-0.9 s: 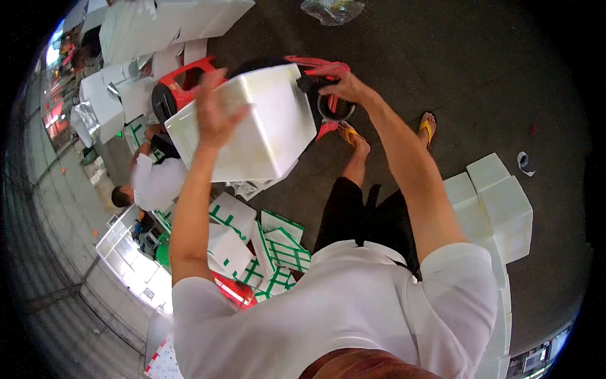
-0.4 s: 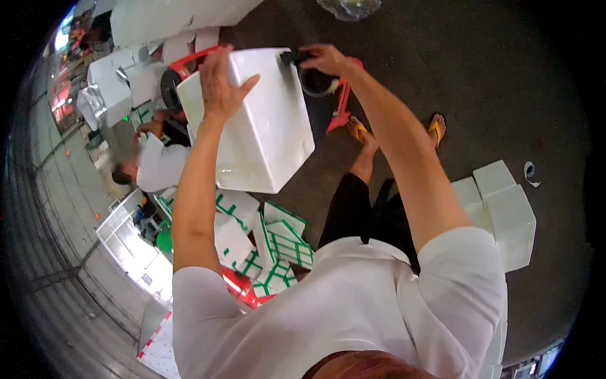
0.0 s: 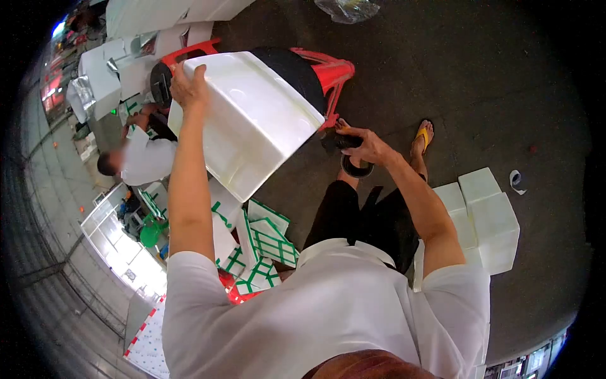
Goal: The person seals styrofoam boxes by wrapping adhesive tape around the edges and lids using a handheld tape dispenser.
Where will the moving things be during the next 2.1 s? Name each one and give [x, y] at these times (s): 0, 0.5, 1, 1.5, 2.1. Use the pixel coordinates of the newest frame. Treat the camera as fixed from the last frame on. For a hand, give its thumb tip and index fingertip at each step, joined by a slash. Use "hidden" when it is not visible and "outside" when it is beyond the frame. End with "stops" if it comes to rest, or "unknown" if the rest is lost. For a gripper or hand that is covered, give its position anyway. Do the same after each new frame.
white styrofoam box: [244, 118] [250, 122] [238, 126] stops
black handheld tape dispenser: [351, 154] [333, 77] [370, 128] [336, 107] [306, 123]
left hand: [202, 66]/[183, 63] [180, 86]/[167, 96] [260, 153]/[267, 130] [277, 147]/[263, 105] [215, 65]/[186, 62]
right hand: [344, 151]/[338, 131] [340, 69]/[357, 60] [373, 117]/[380, 100] [326, 103]/[316, 76] [298, 119]/[295, 93]

